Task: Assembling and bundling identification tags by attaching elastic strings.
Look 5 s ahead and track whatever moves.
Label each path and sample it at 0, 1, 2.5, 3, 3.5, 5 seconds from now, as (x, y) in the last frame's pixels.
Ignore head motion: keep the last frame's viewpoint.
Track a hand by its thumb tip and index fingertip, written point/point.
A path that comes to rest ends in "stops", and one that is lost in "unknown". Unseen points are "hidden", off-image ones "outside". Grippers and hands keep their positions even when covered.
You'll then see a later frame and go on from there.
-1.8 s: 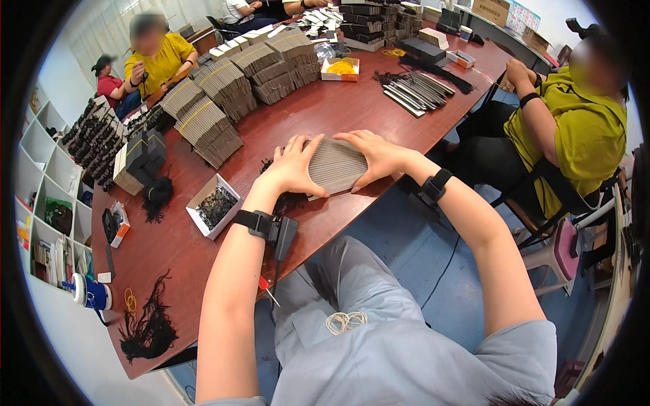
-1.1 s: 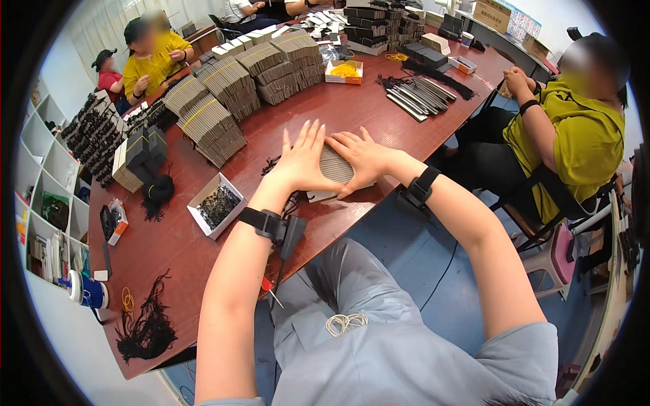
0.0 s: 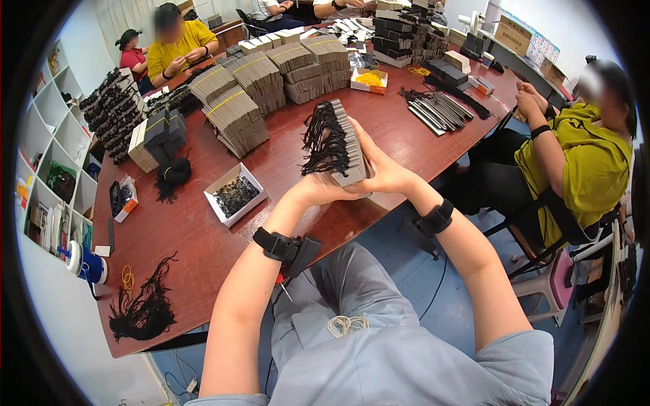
stack of grey tags with black strings: (337, 144) (347, 153) (367, 169) (365, 169) (350, 152) (362, 174)
left hand: (362, 195)/(362, 171) (368, 202)/(366, 182) (370, 164)/(356, 140) (371, 188)/(350, 132) (321, 167)/(307, 94) (328, 152)/(332, 147)
right hand: (348, 191)/(348, 117) (348, 196)/(362, 135) (379, 191)/(376, 143) (382, 194)/(373, 140) (368, 195)/(370, 118) (382, 202)/(371, 139)

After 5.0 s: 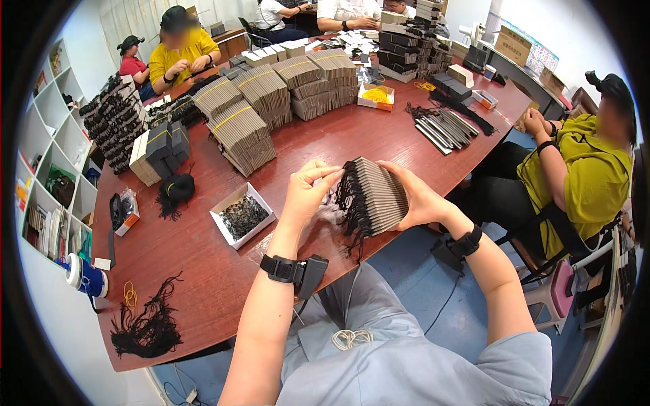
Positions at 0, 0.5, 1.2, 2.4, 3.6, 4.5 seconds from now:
stack of grey tags with black strings: (373, 197) (387, 187) (381, 175) (353, 180) (352, 194) (360, 188)
yellow rubber band: hidden hidden hidden hidden (375, 99) (378, 85)
left hand: (340, 175)/(343, 170) (337, 187)/(338, 178) (377, 226)/(338, 132) (367, 225)/(333, 160) (361, 234)/(336, 171) (366, 227)/(339, 167)
right hand: (392, 225)/(382, 163) (408, 210)/(403, 155) (400, 209)/(397, 140) (358, 228)/(352, 156) (375, 100)/(384, 97) (374, 79)/(375, 84)

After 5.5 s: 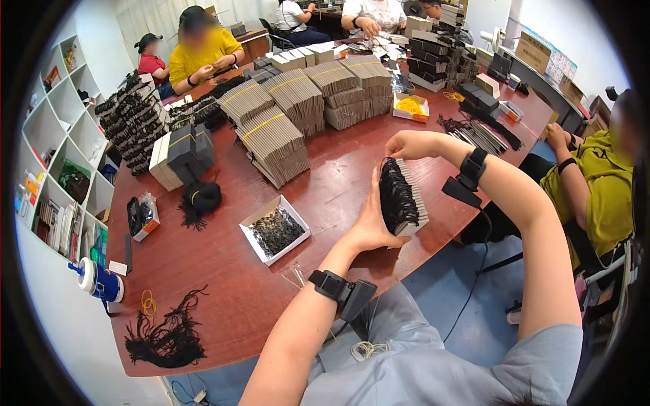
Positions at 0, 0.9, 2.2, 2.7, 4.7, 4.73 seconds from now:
yellow rubber band: (387, 158) (385, 154) (389, 212) (387, 202) hidden hidden
left hand: (405, 239)/(370, 167) (403, 239)/(379, 178) (403, 239)/(377, 178) (401, 245)/(373, 176) (393, 175)/(388, 167) (397, 174)/(393, 166)
right hand: (391, 163)/(390, 163) (384, 155)/(385, 162) (409, 258)/(405, 247) (401, 244)/(392, 187) (402, 215)/(413, 190) (398, 218)/(410, 192)

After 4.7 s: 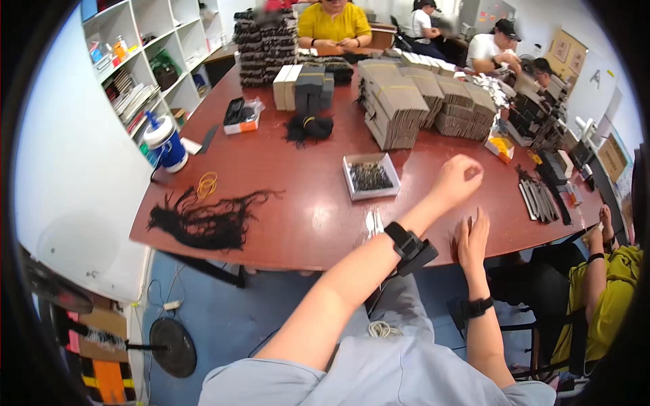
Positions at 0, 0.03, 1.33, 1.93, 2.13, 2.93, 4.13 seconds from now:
stack of black cards: (309, 93) (309, 93) (309, 93) (309, 93) (307, 81) (302, 207) (308, 205)
yellow rubber band: (309, 74) (309, 74) (309, 74) (309, 74) (310, 72) (305, 204) (310, 202)
left hand: (477, 176)/(476, 169) (482, 174)/(481, 168) (286, 169)/(289, 168) (317, 95)/(279, 85) (320, 89)/(284, 84) (296, 238)/(266, 204) (322, 225)/(289, 185)

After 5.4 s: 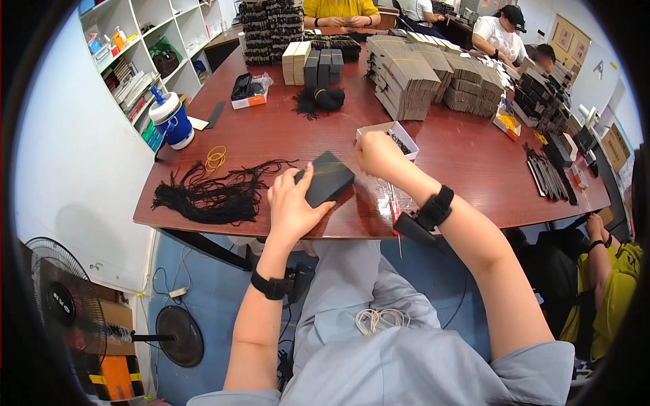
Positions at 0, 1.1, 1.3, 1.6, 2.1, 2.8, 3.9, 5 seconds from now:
stack of black cards: (324, 179) (330, 175) (332, 175) (334, 174) (324, 197) (355, 178) (341, 194) (345, 209)
yellow rubber band: (333, 165) (448, 133) (448, 137) (448, 139) (441, 156) (390, 150) (381, 192) (446, 234)
left hand: (329, 204)/(309, 166) (326, 203)/(316, 152) (325, 209)/(317, 151) (324, 207)/(316, 148) (342, 201)/(314, 153) (334, 187)/(369, 169) (337, 215)/(334, 194) (333, 240)/(334, 179)
right hand: (361, 157)/(363, 156) (446, 137)/(449, 142) (445, 141)/(448, 146) (445, 144)/(448, 148) (437, 157)/(438, 159) (387, 157)/(389, 158) (376, 197)/(379, 197) (444, 234)/(448, 234)

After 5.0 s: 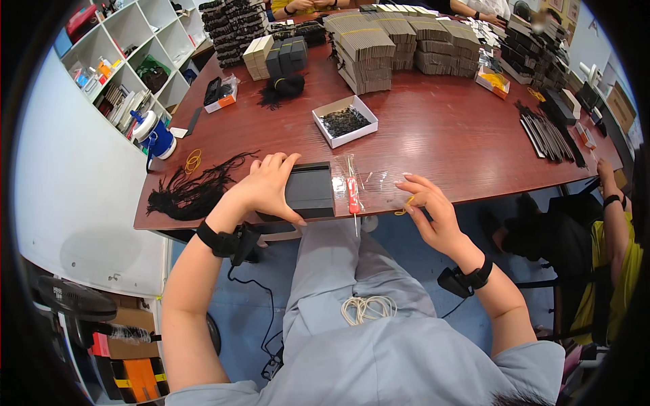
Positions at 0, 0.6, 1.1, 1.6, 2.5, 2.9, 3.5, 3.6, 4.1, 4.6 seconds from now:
stack of black cards: (305, 190) (299, 173) (302, 125) (299, 122) (298, 126) (299, 127) (293, 127) stops
yellow rubber band: (405, 206) (422, 203) (423, 188) (412, 185) (409, 183) (409, 182) (414, 184) (411, 185) (415, 180) (428, 76)
left hand: (298, 222)/(294, 162) (295, 200)/(287, 151) (301, 149)/(292, 112) (311, 121)/(299, 104) (300, 121)/(281, 106) (313, 117)/(293, 95) (244, 120)/(243, 113) (212, 144)/(213, 135) (183, 201)/(184, 188) (184, 199)/(183, 186)
right hand: (409, 207)/(412, 206) (425, 206)/(426, 205) (427, 189)/(428, 186) (418, 184)/(419, 183) (416, 183)/(418, 179) (416, 183)/(418, 180) (421, 179)/(423, 177) (419, 179)/(421, 178) (423, 175)/(425, 173) (428, 80)/(432, 82)

